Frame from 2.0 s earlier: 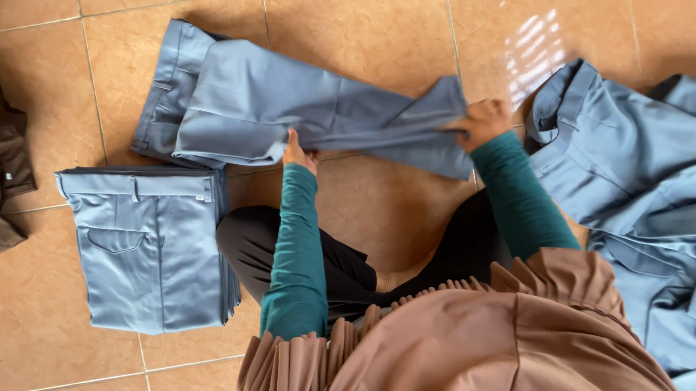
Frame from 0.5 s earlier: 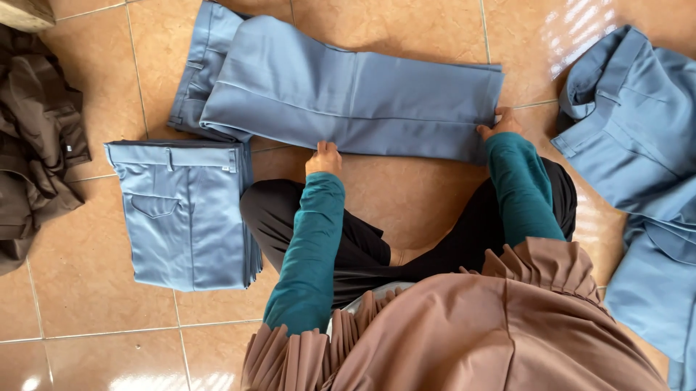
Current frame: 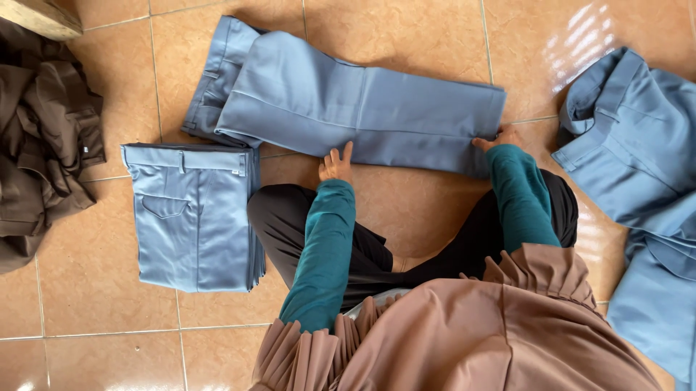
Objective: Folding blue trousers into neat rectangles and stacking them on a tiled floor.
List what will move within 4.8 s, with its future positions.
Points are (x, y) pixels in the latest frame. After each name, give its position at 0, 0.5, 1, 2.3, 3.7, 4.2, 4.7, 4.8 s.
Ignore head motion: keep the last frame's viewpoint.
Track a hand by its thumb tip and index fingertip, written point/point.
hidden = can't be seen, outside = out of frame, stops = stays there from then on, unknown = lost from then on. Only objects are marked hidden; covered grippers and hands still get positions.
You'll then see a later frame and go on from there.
blue trousers: (337, 109) (373, 109) (360, 112) (350, 116) (423, 126) (400, 119) (414, 120) (413, 124)
left hand: (337, 158)/(350, 141) (396, 179)/(402, 142) (473, 212)/(469, 193) (353, 149)/(347, 146) (461, 214)/(458, 188) (435, 209)/(428, 209) (357, 148)/(333, 138) (361, 156)/(337, 144)
right hand: (474, 140)/(498, 131) (563, 137)/(575, 114) (487, 101)/(561, 55) (479, 149)/(494, 135) (505, 98)/(527, 72) (431, 160)/(440, 141) (434, 152)/(445, 129) (444, 146)/(451, 132)

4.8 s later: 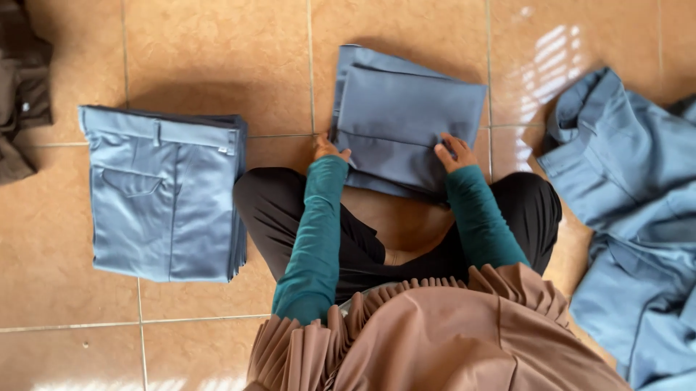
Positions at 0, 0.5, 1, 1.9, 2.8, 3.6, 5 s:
blue trousers: (406, 123) (397, 131) (376, 95) (387, 118) (393, 117) (389, 121) (403, 114)
left hand: (349, 150)/(324, 136) (355, 144)/(344, 132) (436, 74)/(421, 41) (318, 153)/(319, 134) (319, 161)/(318, 159) (340, 117)/(322, 118) (425, 171)/(419, 180)
right hand: (435, 148)/(442, 134) (423, 222)/(431, 167) (420, 190)/(413, 181) (448, 171)/(451, 170) (460, 175)/(463, 170) (457, 121)/(455, 125) (447, 98)/(467, 104)

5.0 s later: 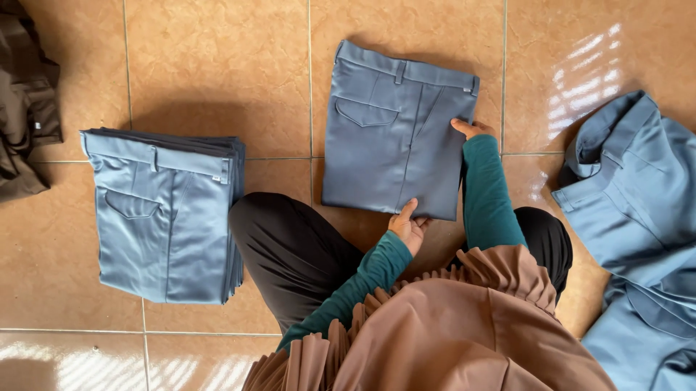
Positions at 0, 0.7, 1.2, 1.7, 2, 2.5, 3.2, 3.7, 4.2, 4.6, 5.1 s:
blue trousers: (400, 136) (390, 145) (121, 193) (169, 205) (166, 207) (157, 211) stops
left hand: (419, 198)/(414, 204) (351, 209)/(351, 215) (102, 295)/(102, 279) (199, 275)/(194, 272) (191, 284)/(190, 287) (178, 193)/(146, 192) (194, 187)/(165, 183) (188, 185)/(157, 179) (223, 169)/(193, 156) (311, 149)/(288, 127) (496, 165)/(497, 139)
right hand: (448, 120)/(471, 124) (475, 83)/(477, 77) (137, 108)/(143, 74) (214, 166)/(222, 123) (223, 171)/(231, 130) (174, 176)/(158, 150) (194, 178)/(179, 154) (185, 177)/(167, 151) (221, 161)/(209, 131) (319, 140)/(320, 109) (500, 162)/(531, 141)

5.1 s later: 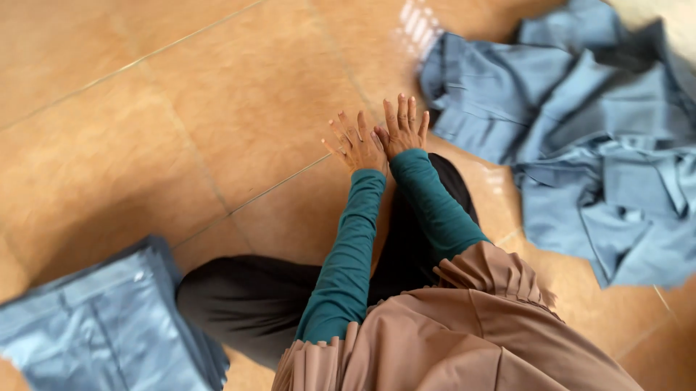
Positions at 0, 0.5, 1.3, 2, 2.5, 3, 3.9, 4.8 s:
blue trousers: (549, 98) (549, 98) (542, 98) (507, 95) (487, 95) (395, 113) (294, 136) (238, 180)
left hand: (372, 131)/(358, 111) (477, 157)/(480, 138) (431, 100)/(422, 99) (387, 101)/(372, 103) (382, 105)/(346, 119) (226, 160)/(210, 173) (231, 190)/(234, 180) (260, 207)/(253, 192)
right hand: (376, 127)/(386, 101) (483, 151)/(500, 136) (495, 98)/(495, 98) (441, 80)/(438, 79) (387, 148)/(383, 120) (358, 161)/(348, 154) (379, 169)/(375, 155) (339, 163)/(324, 165)

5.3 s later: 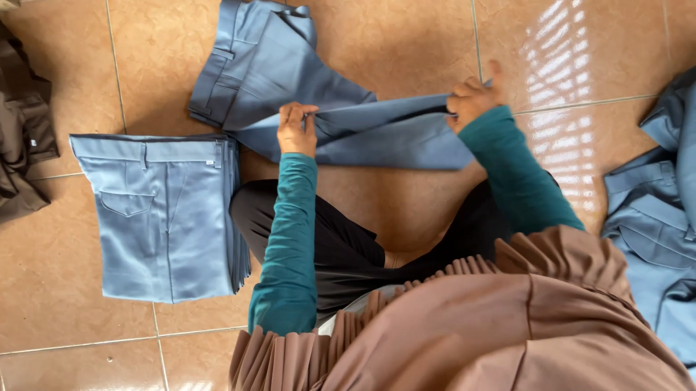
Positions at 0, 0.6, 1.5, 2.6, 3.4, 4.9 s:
blue trousers: (310, 103) (327, 129) (324, 120) (332, 122) (382, 123) (367, 114)
left hand: (308, 115)/(314, 109) (310, 175)/(313, 163) (311, 164)/(311, 161) (336, 164)/(336, 155) (459, 209)/(470, 190) (372, 152)/(372, 133)
right hand: (447, 115)/(454, 108) (459, 184)/(454, 174) (476, 179)/(482, 159) (457, 175)/(489, 148) (572, 110)/(652, 78) (511, 152)/(544, 120)

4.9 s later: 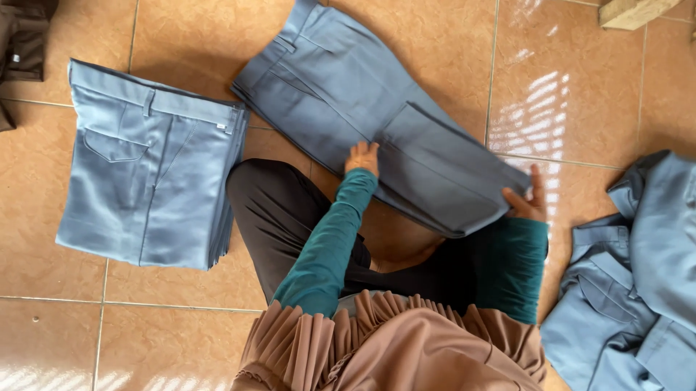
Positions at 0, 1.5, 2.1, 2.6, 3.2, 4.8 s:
blue trousers: (381, 125) (404, 151) (405, 152) (405, 152) (405, 152) (359, 156)
left hand: (373, 163)/(376, 146) (343, 183)/(324, 151) (374, 158)/(371, 138) (372, 158)/(370, 138) (371, 159)/(372, 138) (360, 159)/(335, 153)
right hand: (504, 190)/(537, 168) (435, 182)/(434, 168) (440, 167)/(454, 154) (421, 155)/(434, 138) (441, 131)/(466, 119) (430, 196)/(413, 188)

